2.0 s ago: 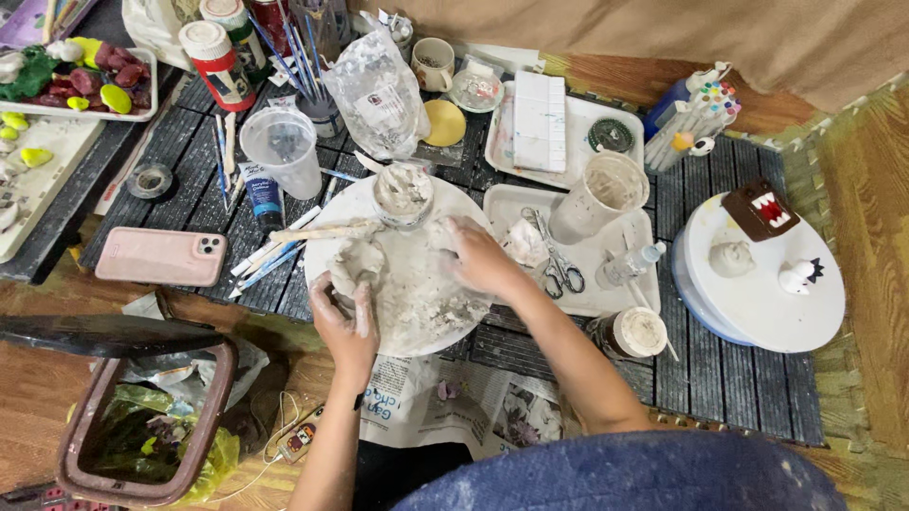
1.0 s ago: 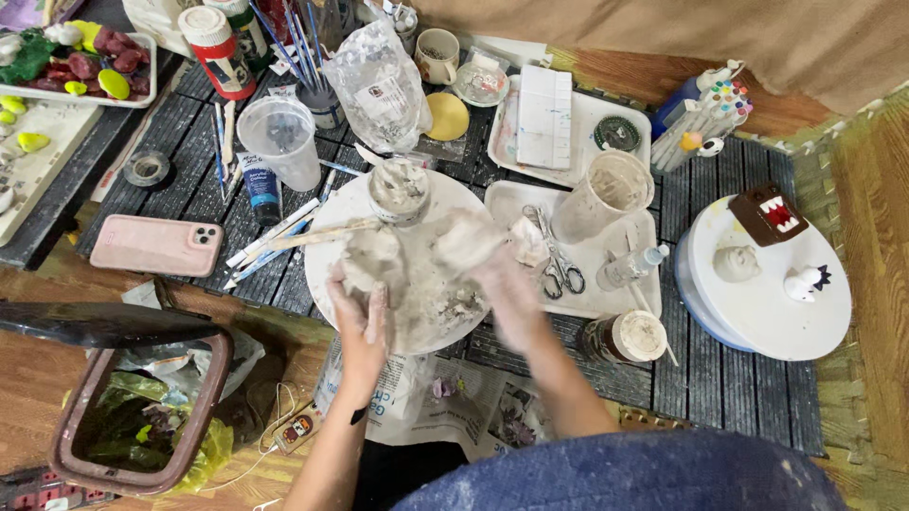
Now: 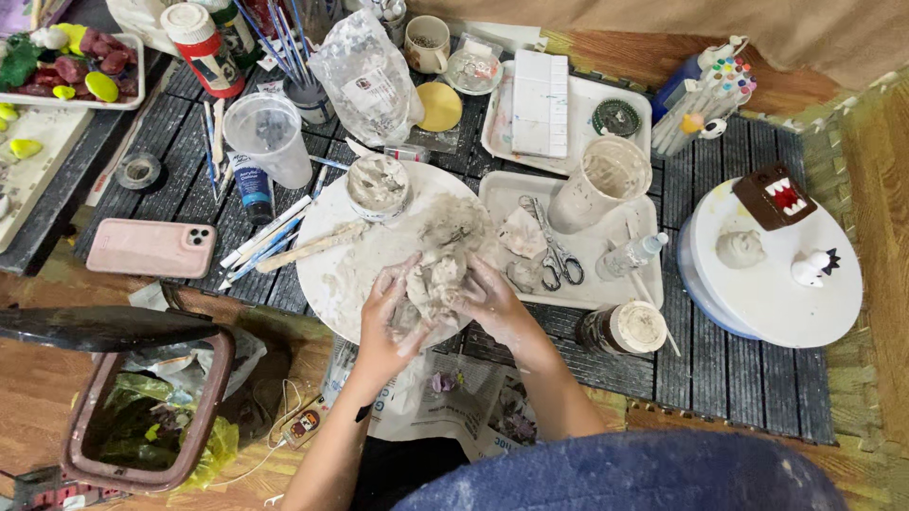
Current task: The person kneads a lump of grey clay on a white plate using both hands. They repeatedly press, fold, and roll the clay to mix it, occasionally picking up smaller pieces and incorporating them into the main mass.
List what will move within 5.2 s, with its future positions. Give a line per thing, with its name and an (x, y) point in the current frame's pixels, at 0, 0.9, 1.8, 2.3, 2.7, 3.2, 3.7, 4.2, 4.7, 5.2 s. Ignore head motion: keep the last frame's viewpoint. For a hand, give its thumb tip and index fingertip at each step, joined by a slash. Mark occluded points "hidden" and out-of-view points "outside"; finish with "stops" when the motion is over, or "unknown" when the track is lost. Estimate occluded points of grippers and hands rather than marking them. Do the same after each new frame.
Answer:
large lump of grey clay: (436, 284) (435, 300) (435, 281) (440, 300) (443, 313) (466, 279) (473, 296) (444, 284) (431, 283) (447, 293)
left hand: (437, 317)/(419, 262) (437, 351)/(412, 258) (423, 304)/(411, 255) (436, 324)/(423, 275) (435, 295)/(431, 306) (447, 352)/(462, 285) (483, 340)/(448, 278) (452, 319)/(429, 260) (427, 309)/(415, 277) (434, 325)/(416, 283)
right hand: (453, 302)/(461, 252) (456, 293)/(442, 260) (432, 299)/(448, 236) (456, 300)/(445, 277) (504, 284)/(470, 309) (459, 316)/(493, 244) (498, 269)/(502, 261) (456, 311)/(473, 254) (441, 312)/(454, 255) (461, 292)/(484, 267)

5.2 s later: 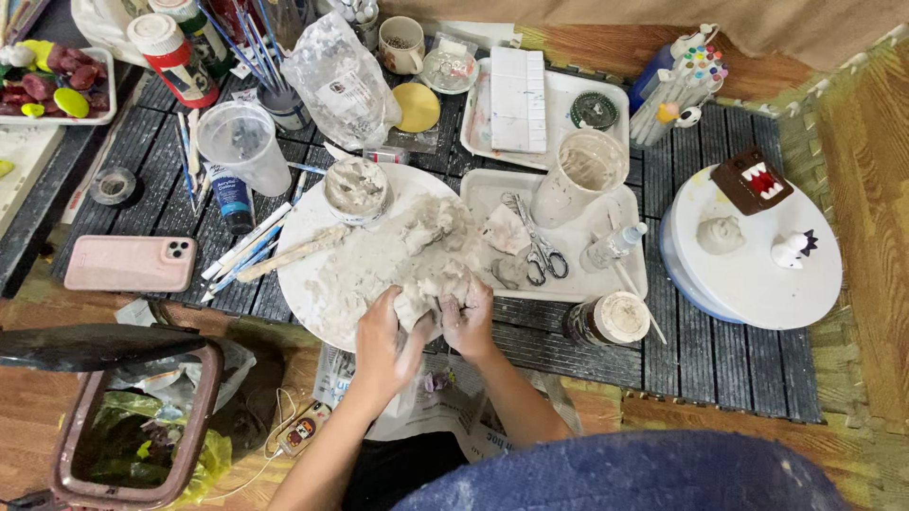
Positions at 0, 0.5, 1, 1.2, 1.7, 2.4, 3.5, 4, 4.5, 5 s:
large lump of grey clay: (430, 295) (432, 297) (409, 291) (356, 307) (338, 285) (328, 280) (406, 286) (411, 291) stops
left hand: (418, 328)/(398, 287) (436, 333)/(416, 306) (410, 323)/(387, 277) (340, 315)/(342, 293) (328, 304)/(310, 273) (317, 299)/(295, 271) (395, 303)/(370, 272) (388, 307)/(380, 258) (412, 318)/(386, 263) (400, 309)/(383, 276)
right hand: (445, 293)/(466, 267) (453, 279)/(448, 253) (434, 292)/(449, 254) (444, 254)/(443, 214) (451, 237)/(452, 213) (501, 221)/(498, 197) (422, 290)/(427, 250) (448, 294)/(426, 268) (427, 320)/(438, 242) (426, 307)/(428, 280)

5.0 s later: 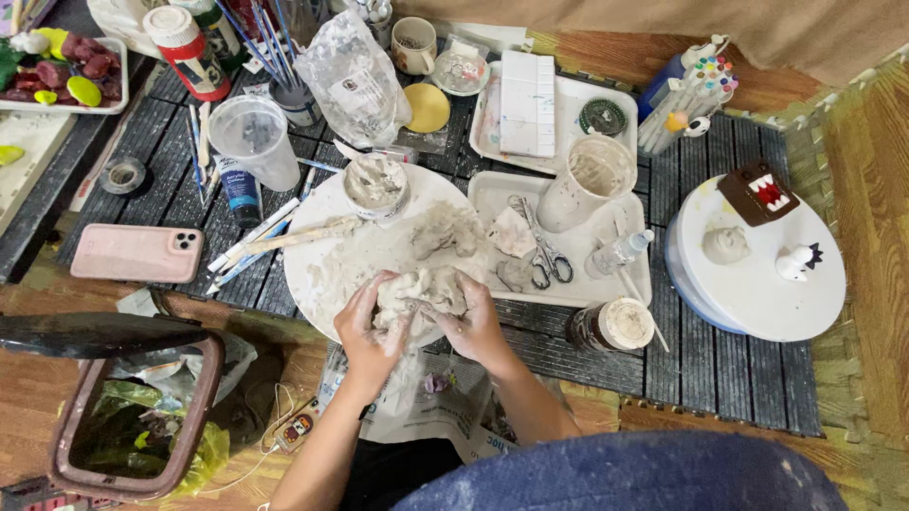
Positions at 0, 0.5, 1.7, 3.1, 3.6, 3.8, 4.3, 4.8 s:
large lump of grey clay: (419, 297) (425, 305) (419, 296) (441, 294) (443, 301) (445, 302) (386, 290) (352, 284)
left hand: (406, 310)/(390, 277) (408, 348)/(414, 277) (419, 334)/(400, 265) (431, 327)/(417, 297) (451, 343)/(417, 255) (440, 334)/(420, 272) (368, 298)/(355, 277) (319, 296)/(314, 277)
right hand: (431, 309)/(434, 282) (436, 323)/(448, 250) (420, 333)/(438, 254) (469, 268)/(465, 244) (477, 282)/(461, 256) (470, 270)/(462, 263) (483, 251)/(481, 212) (453, 256)/(448, 224)

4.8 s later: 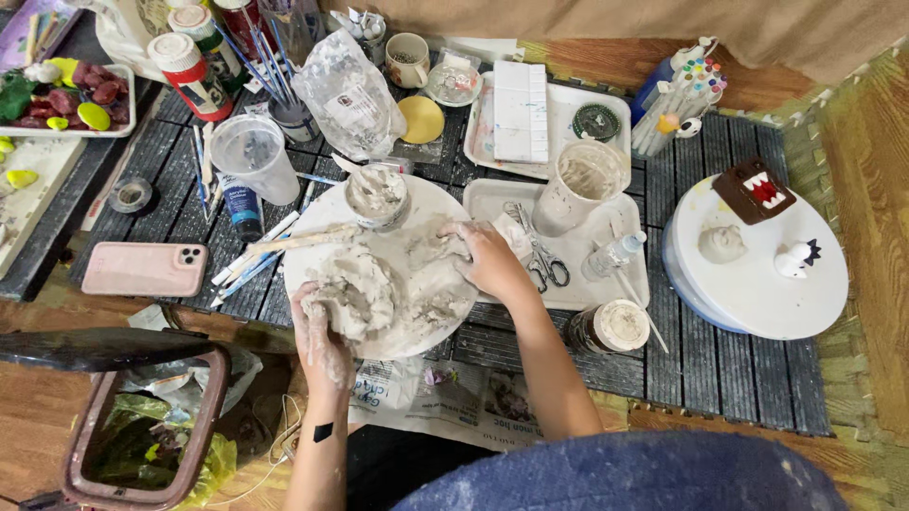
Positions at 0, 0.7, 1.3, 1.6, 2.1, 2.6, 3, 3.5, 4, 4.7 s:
large lump of grey clay: (352, 291) (359, 286) (400, 300) (403, 298) (411, 294) (428, 294) (419, 300) (403, 311) (428, 304) (424, 306)
smaller chunk of grey clay: (445, 246) (489, 236) (428, 272) hidden hidden hidden hidden hidden hidden hidden
left hand: (320, 303)/(315, 285) (328, 294)/(323, 279) (376, 307)/(372, 285) (400, 315)/(374, 273) (406, 316)/(382, 282) (406, 325)/(397, 269) (396, 309)/(394, 282) (370, 326)/(379, 287) (387, 317)/(404, 271) (411, 317)/(401, 280)
right hand: (452, 261)/(446, 230) (494, 241)/(498, 215) (424, 315)/(434, 240) (431, 306)/(440, 254) (433, 294)/(449, 270) (437, 288)/(454, 242) (436, 285)/(434, 261) (453, 297)/(418, 252) (446, 305)/(460, 265) (449, 313)/(436, 265)

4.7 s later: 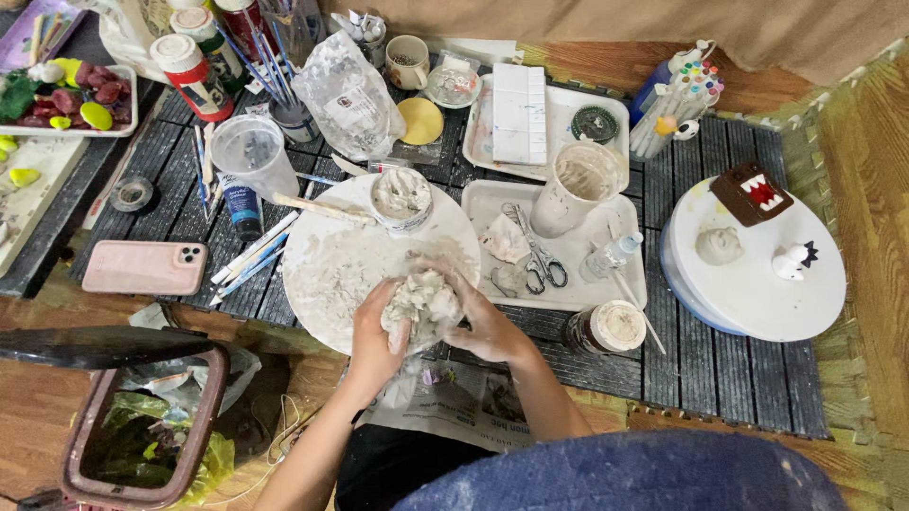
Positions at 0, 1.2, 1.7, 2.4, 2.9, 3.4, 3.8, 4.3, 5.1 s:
large lump of grey clay: (422, 305) (406, 291) (426, 305) (439, 327) (417, 325) (320, 296) (319, 298) (324, 300) (400, 294)
left hand: (409, 316)/(399, 280) (414, 321)/(411, 311) (440, 361)/(402, 282) (445, 332)/(432, 324) (386, 345)/(406, 328) (240, 315)/(265, 290) (249, 310)/(262, 302) (260, 313)/(273, 306) (412, 317)/(360, 285)
right hand: (445, 313)/(434, 265) (443, 310)/(458, 257) (454, 302)/(461, 274) (469, 314)/(454, 289) (445, 308)/(449, 277) (424, 281)/(423, 248) (440, 278)/(434, 250) (491, 242)/(492, 227) (435, 286)/(410, 262)

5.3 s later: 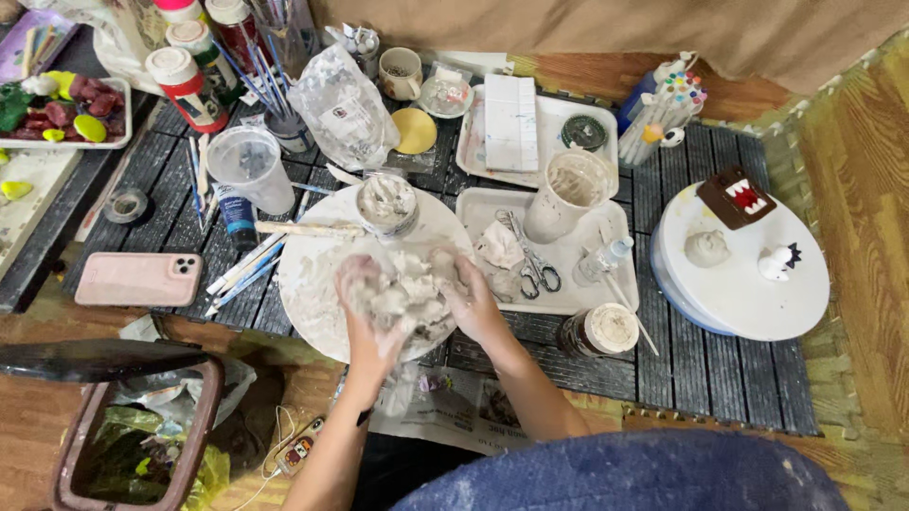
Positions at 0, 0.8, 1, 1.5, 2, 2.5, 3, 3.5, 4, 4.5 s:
large lump of grey clay: (402, 294) (411, 258) (443, 258) (479, 263) (482, 305) (446, 279) (456, 275) (467, 276) (440, 259) (452, 271)
left hand: (429, 318)/(375, 273) (365, 262)/(353, 232) (439, 289)/(430, 236) (488, 306)/(429, 228) (490, 309)/(476, 284) (433, 274)/(435, 257) (470, 356)/(448, 294) (503, 294)/(452, 243) (452, 253)/(429, 245) (433, 283)/(426, 253)
right hand: (437, 278)/(445, 248) (472, 260)/(450, 227) (504, 247)/(479, 211) (553, 268)/(503, 221) (496, 286)/(490, 269) (493, 261)/(487, 232) (479, 244)/(454, 235) (496, 249)/(473, 246) (475, 225)/(451, 226) (438, 289)/(464, 222)

